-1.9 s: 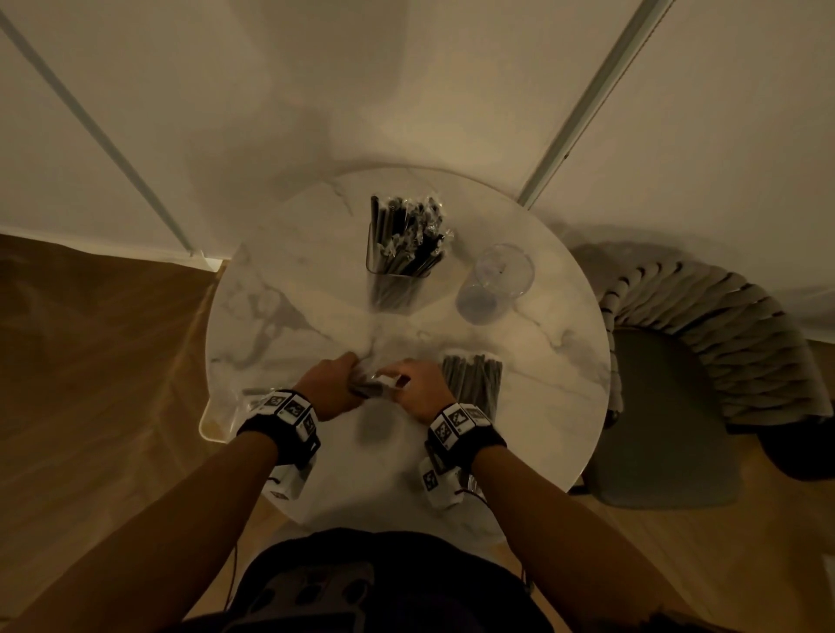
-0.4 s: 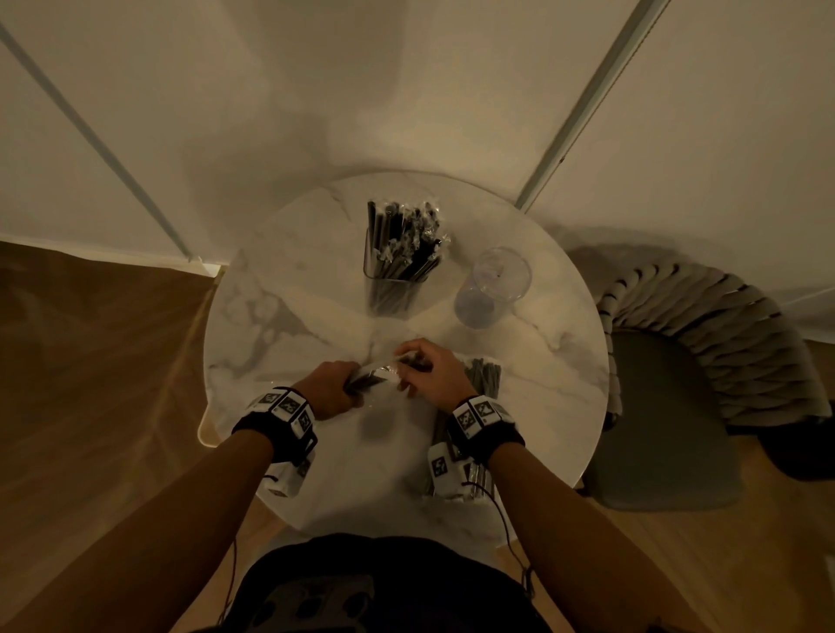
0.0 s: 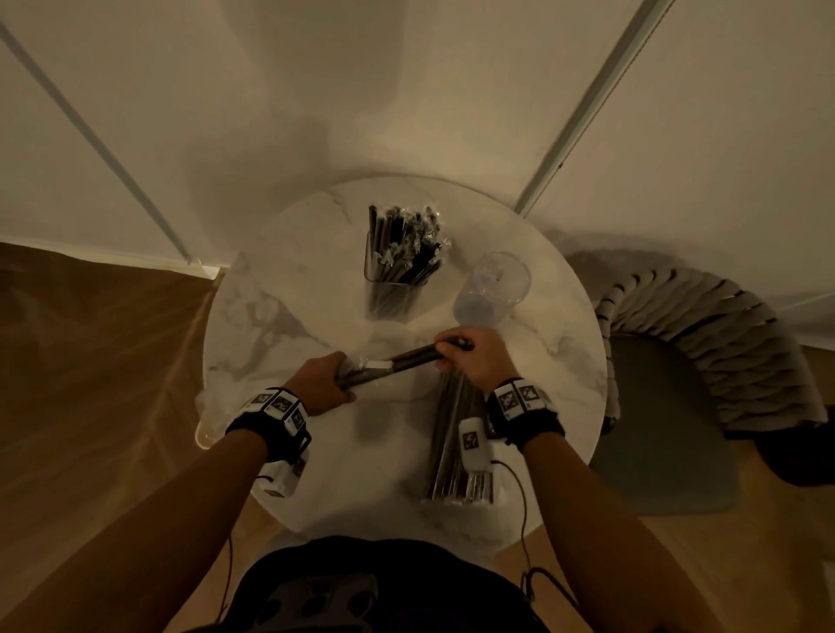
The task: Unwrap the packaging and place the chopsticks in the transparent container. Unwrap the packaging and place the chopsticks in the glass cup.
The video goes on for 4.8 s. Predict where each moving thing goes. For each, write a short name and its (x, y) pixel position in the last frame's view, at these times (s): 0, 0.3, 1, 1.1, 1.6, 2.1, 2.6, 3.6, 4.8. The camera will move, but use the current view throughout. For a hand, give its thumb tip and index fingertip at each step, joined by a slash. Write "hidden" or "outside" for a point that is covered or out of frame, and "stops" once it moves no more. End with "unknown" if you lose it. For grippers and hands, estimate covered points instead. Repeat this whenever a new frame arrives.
clear plastic wrapper: (320, 389) (344, 381) (348, 389) stops
small bunch of dark chopsticks: (402, 362) (462, 318) (486, 191) (476, 189) (404, 231) (384, 249) (386, 241) hidden hidden
left hand: (356, 395)/(346, 367) (370, 402)/(345, 351) (384, 349)/(348, 304) (374, 315)/(344, 280) (379, 294)/(385, 265) (384, 306)/(392, 280) (367, 290)/(368, 265) (372, 291)/(371, 253) (428, 397)/(432, 387)
right hand: (441, 348)/(438, 344) (503, 298)/(499, 291) (549, 169)/(545, 158) (534, 163)/(529, 152) (430, 207)/(415, 199) (395, 256)/(387, 247) (395, 269)/(383, 263) (424, 259)/(426, 222) (488, 396)/(477, 383)

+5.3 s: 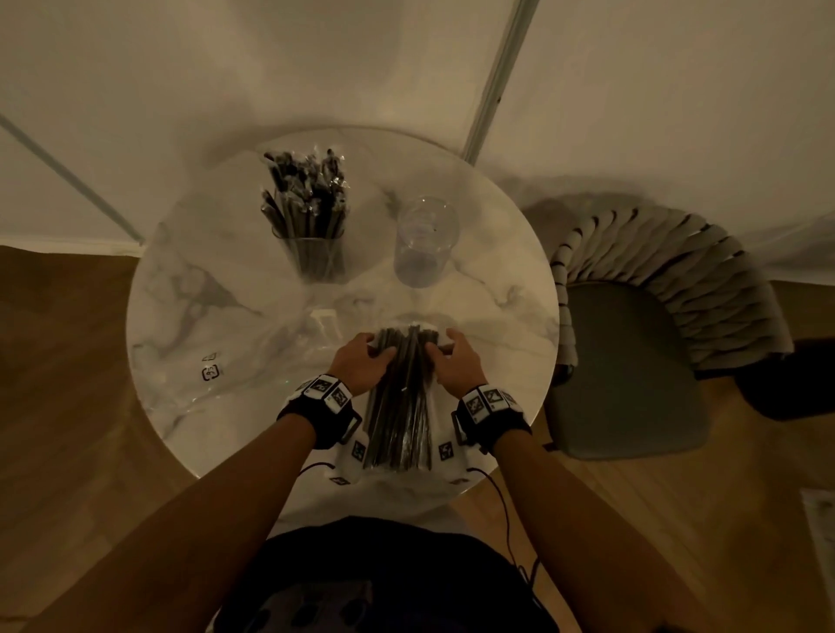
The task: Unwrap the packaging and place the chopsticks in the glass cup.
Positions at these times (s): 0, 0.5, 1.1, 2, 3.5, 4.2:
plastic pack of dark chopsticks: (402, 398) (396, 420) (393, 426) (412, 420) (410, 421) (400, 395)
left hand: (392, 348)/(375, 337) (393, 339)/(388, 340) (399, 340)/(401, 336) (408, 332)/(405, 337) (417, 377)/(382, 340) (388, 350)/(391, 342)
right hand: (429, 343)/(444, 333) (432, 350)/(432, 345) (431, 347)/(440, 348) (446, 332)/(445, 336) (433, 368)/(437, 364) (425, 376)/(428, 377)

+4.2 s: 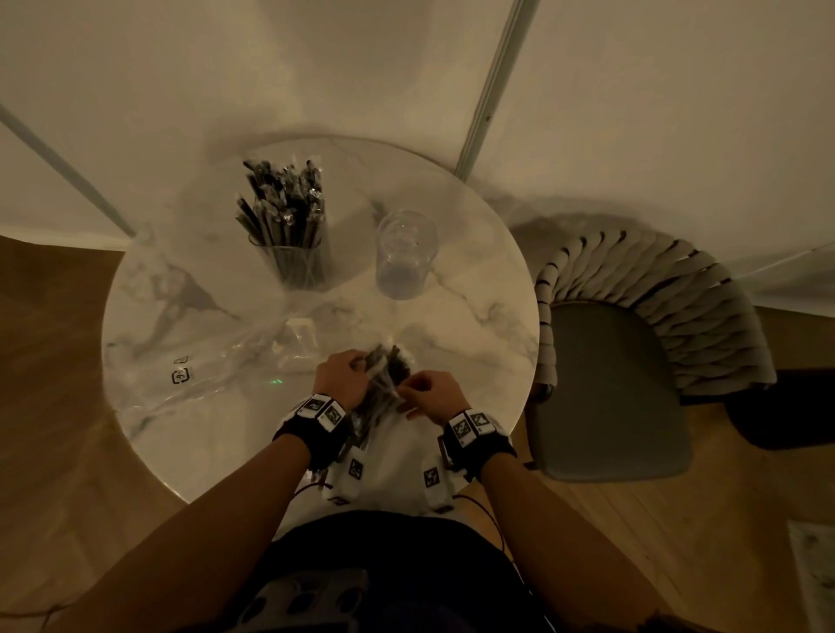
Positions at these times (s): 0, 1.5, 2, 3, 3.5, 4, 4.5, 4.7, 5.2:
plastic pack of dark chopsticks: (370, 407) (363, 411) (342, 388) (337, 392) (337, 392) (336, 391) (350, 389) stops
small bunch of dark chopsticks: hidden hidden (399, 368) (415, 369) (418, 369) (458, 348) (464, 293) (432, 289) (393, 297)
left hand: (362, 361)/(366, 354) (387, 413)/(369, 351) (379, 398)/(374, 346) (378, 397)/(382, 354) (377, 395)/(382, 354) (380, 404)/(379, 354) (355, 294)/(381, 303) (340, 291)/(381, 303) (343, 318)/(350, 307)
right hand: (398, 390)/(401, 390) (411, 368)/(425, 358) (415, 364)/(416, 358) (445, 362)/(441, 353) (445, 366)/(442, 356) (507, 332)/(502, 325) (532, 265)/(524, 257) (496, 259)/(488, 251) (438, 263)/(428, 264)

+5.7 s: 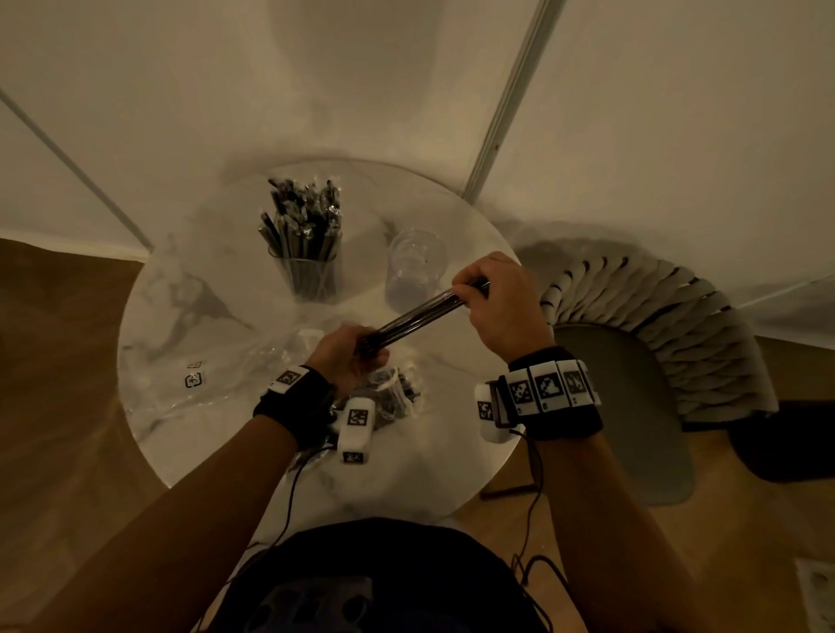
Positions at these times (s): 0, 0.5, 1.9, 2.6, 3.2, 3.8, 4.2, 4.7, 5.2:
small bunch of dark chopsticks: (420, 316) (421, 304) (426, 259) stops
small bunch of dark chopsticks: hidden hidden hidden hidden (393, 393) (401, 391) (404, 389) (406, 382) (407, 379)
left hand: (373, 332)/(380, 336) (363, 329)/(374, 325) (401, 268)/(390, 259) (391, 381)/(378, 358) (379, 405)/(374, 369) (381, 404)/(390, 370) (385, 399)/(385, 379) (383, 392)/(382, 385) (379, 391)/(379, 381)
right hand: (459, 286)/(460, 286) (468, 277)/(459, 274) (438, 247)/(432, 230) (437, 353)/(421, 346) (416, 407)/(408, 395) (430, 385)/(424, 382) (436, 382)/(428, 378) (424, 378)/(423, 367) (432, 368)/(429, 364)

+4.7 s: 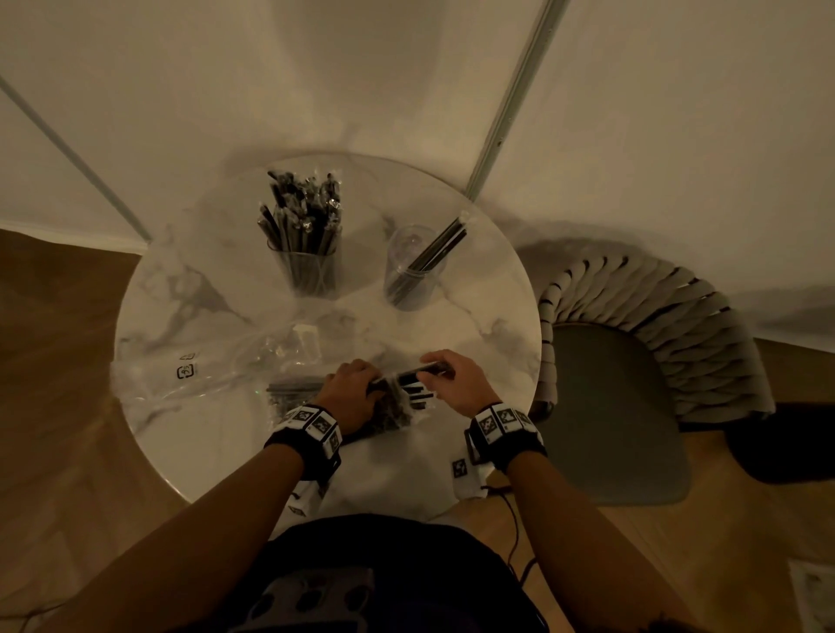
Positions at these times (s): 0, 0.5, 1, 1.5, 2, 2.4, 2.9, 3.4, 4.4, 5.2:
small bunch of dark chopsticks: (404, 378) (405, 375) (415, 369) (483, 338) (447, 301) (426, 291) (465, 215) (418, 244) stops
left hand: (381, 388)/(380, 381) (377, 387)/(377, 377) (374, 386)/(376, 380) (379, 390)/(374, 356) (369, 304)/(397, 316) (361, 304)/(382, 307) (389, 366)/(385, 354) (386, 410)/(379, 367) (375, 410)/(373, 380) (371, 395)/(378, 367)
right hand: (422, 375)/(422, 364) (430, 365)/(428, 361) (451, 353)/(448, 346) (531, 319)/(529, 317) (500, 277)/(498, 270) (472, 266)/(457, 270) (516, 188)/(501, 191) (452, 249)/(443, 230) (410, 412)/(403, 390) (437, 387)/(426, 379)

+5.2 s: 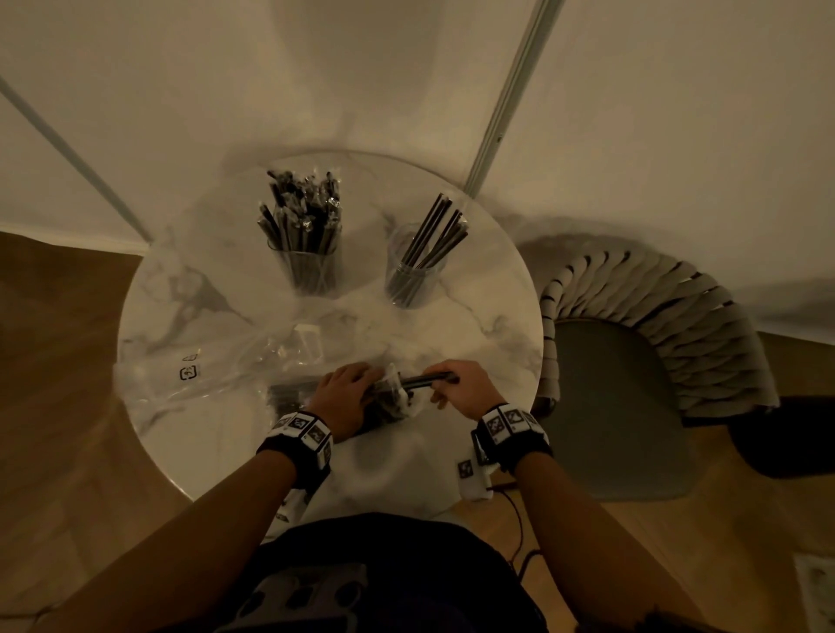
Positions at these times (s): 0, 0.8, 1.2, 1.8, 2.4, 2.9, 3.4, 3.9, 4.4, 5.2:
small bunch of dark chopsticks: (410, 382) (412, 372) (436, 362) (480, 332) (497, 318) (464, 310) (438, 309) (455, 234) (437, 239) (425, 250)
left hand: (373, 394)/(380, 366) (369, 389)/(374, 371) (370, 403)/(375, 367) (382, 349)/(394, 341) (415, 342)/(420, 336) (378, 302)/(404, 318) (381, 321)/(401, 326) (372, 290)/(388, 290) (400, 396)/(383, 370) (380, 409)/(371, 358)
right hand: (439, 384)/(428, 377) (434, 358)/(437, 355) (472, 346)/(470, 342) (536, 310)/(533, 307) (553, 301)/(551, 297) (521, 287)/(522, 284) (479, 270)/(474, 266) (497, 195)/(490, 199) (460, 202)/(456, 210) (436, 239)/(430, 217)

